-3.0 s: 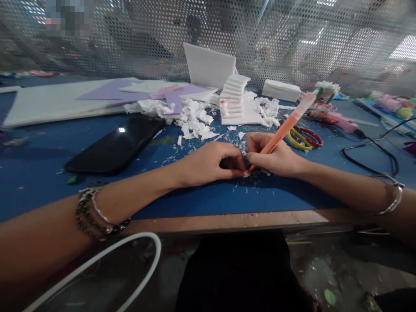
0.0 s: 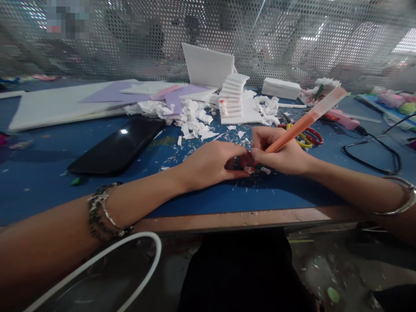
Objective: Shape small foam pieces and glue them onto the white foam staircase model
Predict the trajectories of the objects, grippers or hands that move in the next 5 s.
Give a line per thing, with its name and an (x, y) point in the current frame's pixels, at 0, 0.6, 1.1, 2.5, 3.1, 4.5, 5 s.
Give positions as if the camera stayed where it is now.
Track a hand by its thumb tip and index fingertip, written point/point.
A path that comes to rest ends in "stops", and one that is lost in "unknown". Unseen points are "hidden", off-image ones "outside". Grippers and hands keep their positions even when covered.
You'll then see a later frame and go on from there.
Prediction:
orange marker pen: (298, 127) (293, 130) (293, 131) (291, 135) (295, 131) (291, 132) (293, 137)
left hand: (249, 176)/(246, 170) (249, 170)/(249, 169) (248, 169)/(249, 169) (245, 168)/(246, 168) (248, 170)/(244, 169) (244, 172)/(244, 172) (243, 171)/(243, 172)
right hand: (252, 157)/(263, 155) (251, 159)/(262, 157) (252, 159)/(262, 158) (251, 165)/(263, 163) (252, 162)/(263, 159) (250, 162)/(261, 160) (249, 163)/(263, 163)

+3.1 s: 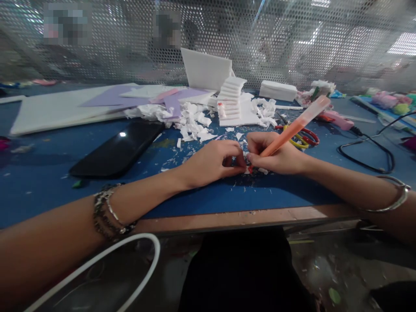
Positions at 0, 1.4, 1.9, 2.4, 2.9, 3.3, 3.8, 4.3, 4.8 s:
tiny orange-tinted foam piece: (248, 171) (247, 173) (246, 173) (247, 172) (247, 172) (245, 175) (242, 177) (241, 178) (242, 175)
left hand: (246, 170)/(242, 170) (242, 173)/(243, 173) (241, 171)/(241, 172) (242, 173)/(241, 173) (244, 175)/(239, 171) (242, 178)/(241, 178) (239, 178)/(241, 178) (239, 179)/(238, 178) (237, 174)/(241, 177)
right hand: (250, 163)/(260, 159) (247, 163)/(258, 160) (247, 164)/(260, 163) (248, 163)/(260, 163) (247, 162)/(259, 162) (243, 162)/(258, 163) (243, 164)/(255, 164) stops

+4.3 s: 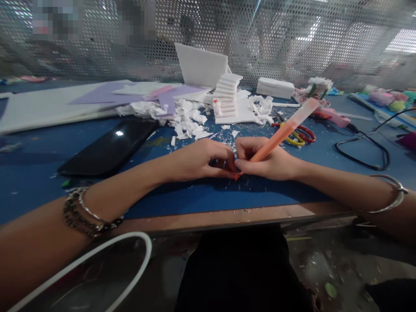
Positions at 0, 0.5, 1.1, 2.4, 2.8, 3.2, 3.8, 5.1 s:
orange marker pen: (281, 134) (281, 134) (279, 136) (306, 114) (305, 111) (305, 110) (258, 162) (258, 162)
tiny orange-tinted foam piece: (237, 176) (237, 173) (237, 175) (235, 171) (238, 176) (236, 174) (234, 159) (207, 103)
pink hot glue gun: (330, 116) (330, 116) (330, 116) (330, 116) (330, 116) (330, 116) (330, 116) (332, 103)
left hand: (234, 177)/(234, 176) (232, 172)/(237, 175) (232, 173)/(237, 177) (236, 175)/(239, 173) (235, 179)/(247, 174) (238, 179)/(245, 176) (236, 163)/(240, 162) (207, 101)/(212, 101)
right hand: (236, 166)/(250, 164) (237, 163)/(249, 162) (238, 166)/(249, 165) (250, 133)/(265, 137) (253, 127)/(266, 131) (254, 126)/(266, 131) (260, 137)/(251, 131) (340, 103)/(342, 108)

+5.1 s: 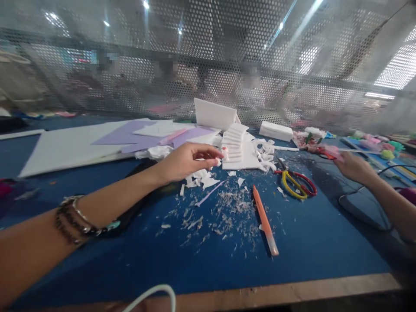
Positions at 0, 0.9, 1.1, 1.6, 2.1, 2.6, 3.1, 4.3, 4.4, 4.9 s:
tiny orange-tinted foam piece: (220, 161) (207, 133) (208, 133) (210, 133) (213, 133) (216, 134) (223, 140) (224, 144) stops
pink hot glue gun: (328, 153) (245, 125) (244, 126) (243, 127) (245, 127) (249, 123) (282, 136) (302, 143) stops
left hand: (221, 162)/(224, 158) (206, 133)/(207, 131) (207, 134)/(207, 132) (211, 132)/(211, 132) (213, 132)/(213, 132) (216, 134)/(217, 134) (223, 139)/(223, 140) (225, 145)/(224, 143) (225, 140)/(224, 138) (224, 144)/(222, 145)
right hand: (336, 156)/(338, 158) (250, 136)/(256, 123) (249, 137)/(254, 127) (250, 137)/(254, 128) (253, 135)/(256, 128) (254, 134)/(260, 124) (283, 147)/(290, 135) (301, 156)/(311, 146) stops

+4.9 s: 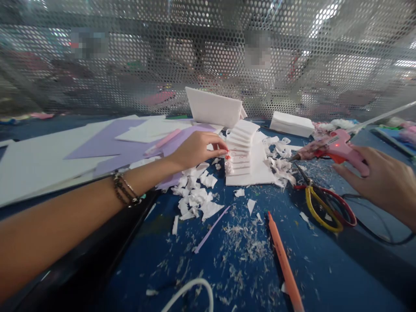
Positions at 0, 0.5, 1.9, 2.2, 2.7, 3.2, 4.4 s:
pink hot glue gun: (334, 146) (334, 147) (337, 149) (336, 149) (338, 149) (339, 149) (356, 161)
left hand: (228, 153)/(226, 153) (229, 153)/(225, 154) (216, 149)/(228, 150) (214, 151)/(229, 152) (213, 152)/(229, 150) (207, 131)/(233, 147) (216, 222)/(216, 205)
right hand: (333, 169)/(347, 154) (333, 169)/(348, 157) (336, 170)/(352, 154) (337, 171)/(352, 155) (338, 171)/(354, 159) (339, 168)/(355, 160) (360, 159)/(374, 154)

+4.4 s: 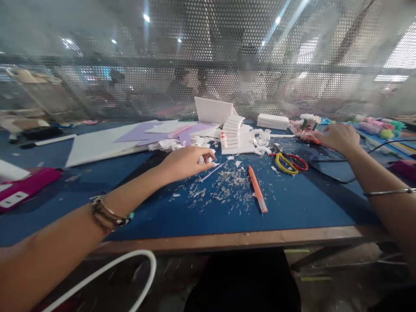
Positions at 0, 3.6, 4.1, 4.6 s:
orange marker pen: (257, 189) (257, 189) (249, 172) (238, 170)
right hand: (312, 133)/(326, 132) (268, 118)/(269, 115) (251, 123)/(250, 120) (247, 124)/(246, 121)

